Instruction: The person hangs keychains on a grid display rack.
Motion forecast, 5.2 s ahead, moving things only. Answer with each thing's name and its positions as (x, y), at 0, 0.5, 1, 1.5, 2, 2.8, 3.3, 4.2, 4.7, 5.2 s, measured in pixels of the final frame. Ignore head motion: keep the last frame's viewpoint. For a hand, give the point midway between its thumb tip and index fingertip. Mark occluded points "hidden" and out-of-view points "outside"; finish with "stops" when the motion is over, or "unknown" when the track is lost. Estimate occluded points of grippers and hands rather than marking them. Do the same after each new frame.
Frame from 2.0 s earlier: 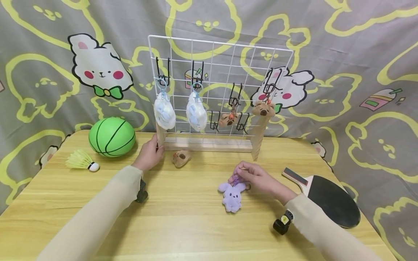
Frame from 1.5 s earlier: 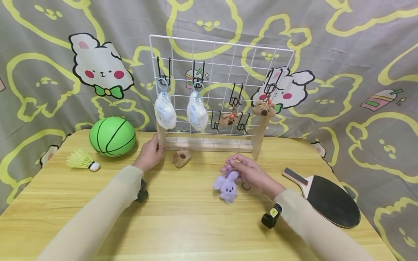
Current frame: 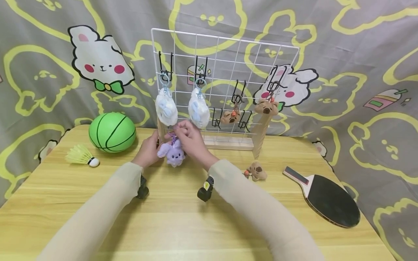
purple plush bunny keychain: (174, 154) (174, 149) (175, 140) stops
left hand: (164, 138) (162, 141) (162, 138) (162, 138) (161, 136) (160, 129) stops
right hand: (172, 128) (173, 127) (180, 131) (192, 146) (206, 153) (200, 151) (180, 149) (181, 160) (187, 160) (187, 163)

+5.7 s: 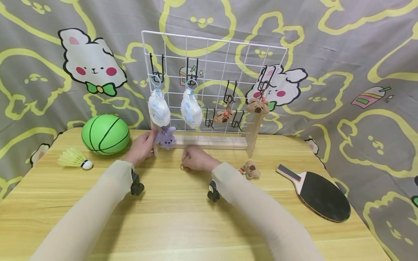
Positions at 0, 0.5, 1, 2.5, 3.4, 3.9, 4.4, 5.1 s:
brown plush capybara keychain: (185, 164) (188, 165) hidden (210, 153) (209, 147) (210, 142) (208, 139) (208, 139)
right hand: (185, 166) (183, 168) (184, 172) (216, 134) (216, 128) (217, 131) (226, 137) (237, 170)

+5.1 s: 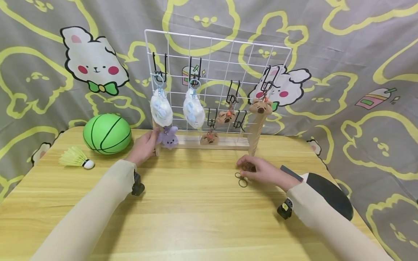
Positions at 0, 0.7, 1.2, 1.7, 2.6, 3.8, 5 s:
brown plush capybara keychain: (248, 168) (249, 176) (251, 178) (252, 179) (255, 189) (244, 161) (236, 148)
right hand: (239, 170) (241, 185) (245, 186) (246, 187) (243, 176) (246, 142) (244, 133)

